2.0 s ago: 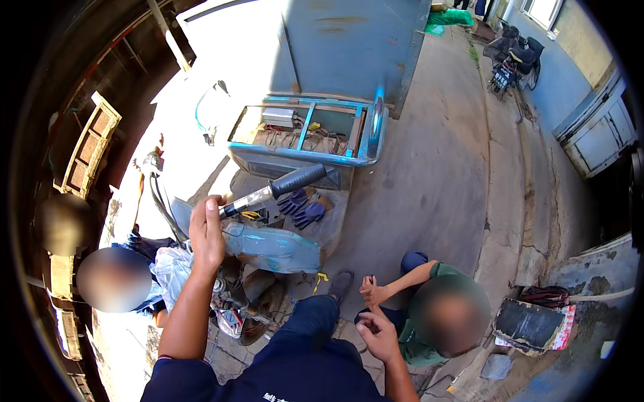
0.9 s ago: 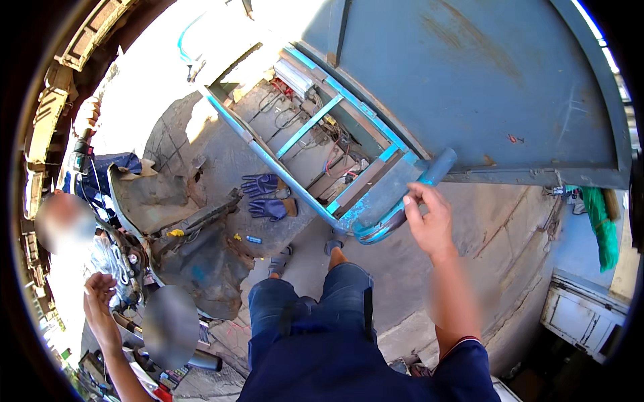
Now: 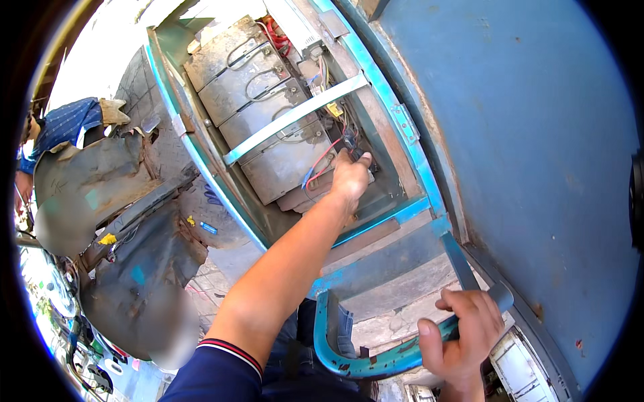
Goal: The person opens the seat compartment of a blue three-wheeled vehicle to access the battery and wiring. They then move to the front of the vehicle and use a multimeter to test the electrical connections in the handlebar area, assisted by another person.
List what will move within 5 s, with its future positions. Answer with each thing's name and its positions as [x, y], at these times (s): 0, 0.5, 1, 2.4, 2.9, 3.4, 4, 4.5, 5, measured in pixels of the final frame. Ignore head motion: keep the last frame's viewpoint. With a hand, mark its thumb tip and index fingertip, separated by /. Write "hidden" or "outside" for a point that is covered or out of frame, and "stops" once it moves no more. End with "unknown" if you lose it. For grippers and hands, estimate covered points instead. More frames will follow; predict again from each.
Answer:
black battery connector with red wires: [352, 152] [347, 139] [354, 140] [366, 135] [361, 131] [349, 134] [337, 142] [331, 142] [345, 143]
left hand: [368, 153]/[356, 150] [354, 136]/[348, 140] [362, 136]/[360, 145] [383, 143]/[368, 123] [384, 143]/[363, 124] [366, 140]/[352, 133] [325, 143]/[329, 134] [321, 143]/[324, 132] [337, 153]/[338, 136]

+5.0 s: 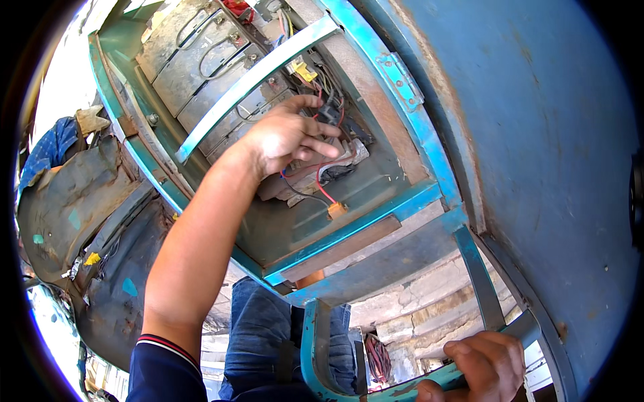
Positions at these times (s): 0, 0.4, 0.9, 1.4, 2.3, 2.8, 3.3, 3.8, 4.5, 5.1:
black battery connector with red wires: [327, 115] [332, 116] [347, 104] [350, 104] hidden hidden hidden hidden [330, 106] hidden
left hand: [318, 128]/[320, 105] [330, 132]/[323, 105] [367, 128]/[341, 98] [374, 127]/[344, 96] [347, 93]/[338, 89] [346, 97]/[338, 86] [352, 105]/[345, 95] [348, 121]/[347, 106] [363, 137]/[351, 127] [298, 312]/[282, 289]
right hand: [424, 382]/[462, 345] [427, 380]/[461, 344] [430, 376]/[467, 338] [435, 374]/[467, 334] [438, 366]/[460, 337] [442, 355]/[455, 339] [449, 348]/[455, 335] [449, 344]/[455, 332] [449, 341]/[459, 326] [473, 278]/[480, 268]

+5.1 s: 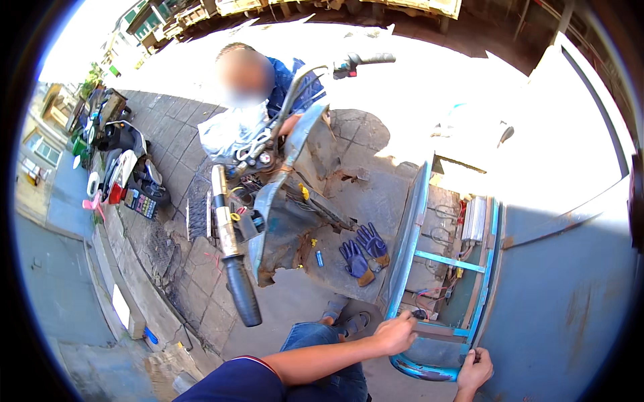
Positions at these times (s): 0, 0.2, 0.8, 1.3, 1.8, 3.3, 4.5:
chrome handlebar with black grips: [252, 161] [252, 161] [252, 161] [247, 152] [246, 147] [249, 153] [243, 158]
left hand: [415, 336]/[412, 326] [346, 354]/[347, 341] [259, 321]/[250, 284] [281, 294]/[256, 287] [279, 307]/[254, 297] [274, 299]/[252, 291] [286, 291]/[260, 278]
right hand: [474, 353]/[476, 353] [475, 352]/[477, 354] [428, 164]/[437, 149] [380, 87]/[372, 81] [367, 71]/[362, 66] [365, 71]/[360, 64] [371, 73]/[366, 63]

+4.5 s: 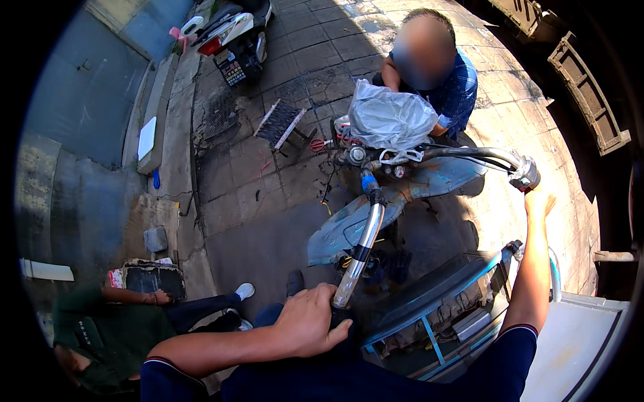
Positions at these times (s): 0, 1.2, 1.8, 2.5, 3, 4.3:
left hand: [348, 323]/[331, 291] [196, 194]/[201, 177] [200, 135]/[202, 126] [313, 68]/[322, 67] [353, 110]/[358, 109] [351, 97]/[361, 95]
right hand: [530, 180]/[535, 169] [297, 325]/[302, 328] [279, 259]/[281, 260] [259, 207]/[261, 208] [299, 158]/[302, 160] [305, 133]/[313, 137]

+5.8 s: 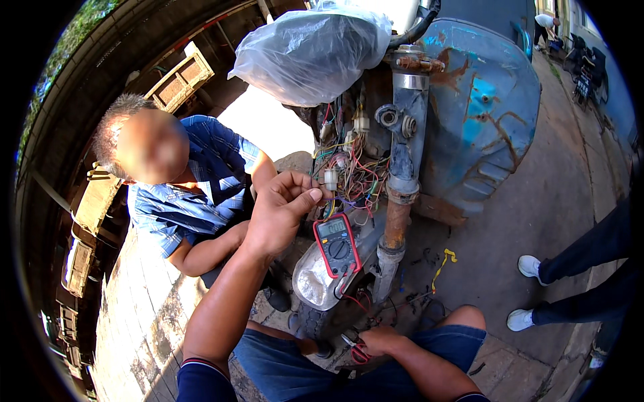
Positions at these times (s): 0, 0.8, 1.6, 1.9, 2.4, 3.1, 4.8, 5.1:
thin purple wire: [334, 196] [335, 199] [334, 195] [334, 199] [319, 180] [321, 182] [343, 193] [345, 193]
left hand: [317, 191]/[316, 187] [319, 194]/[315, 190] [314, 211]/[307, 188] [321, 214]/[317, 207] [298, 182]/[296, 182] [296, 182]/[296, 185] [335, 207]/[331, 199] [337, 207]/[333, 200]
right hand: [366, 348]/[366, 344] [367, 346]/[367, 341] [367, 347]/[367, 342] [367, 346]/[367, 342] [364, 349]/[366, 340] [368, 347]/[370, 342] [424, 144]/[424, 143] [429, 147]/[430, 143]

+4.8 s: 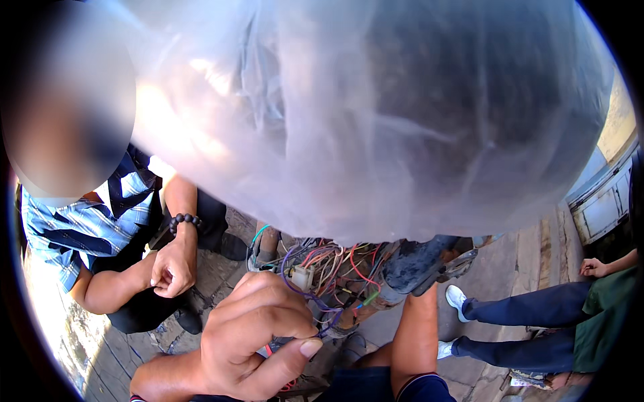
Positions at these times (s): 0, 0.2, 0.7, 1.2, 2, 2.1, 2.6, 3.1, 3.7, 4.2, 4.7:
thin purple wire: [330, 324] [332, 322] [332, 319] [310, 300] [302, 293] [301, 287] [283, 264] [266, 242] [271, 254] [279, 256] [289, 273]
left hand: [318, 346]/[313, 333] [319, 341]/[313, 332] [315, 338]/[309, 331] [285, 308]/[276, 301] [279, 295]/[270, 293] [276, 290]/[270, 288] [254, 267]/[251, 267] [238, 244]/[240, 246] [245, 255]/[245, 257] [256, 262]/[252, 264] [264, 285]/[248, 225]
right hand: [411, 215]/[407, 209] [415, 221]/[414, 212] [421, 233]/[422, 216] [435, 234]/[438, 212] [442, 229]/[429, 206] [444, 231]/[425, 209] [402, 242]/[405, 225] [390, 244]/[401, 230] [388, 250]/[398, 232] [395, 248]/[403, 224] [399, 238]/[402, 225]

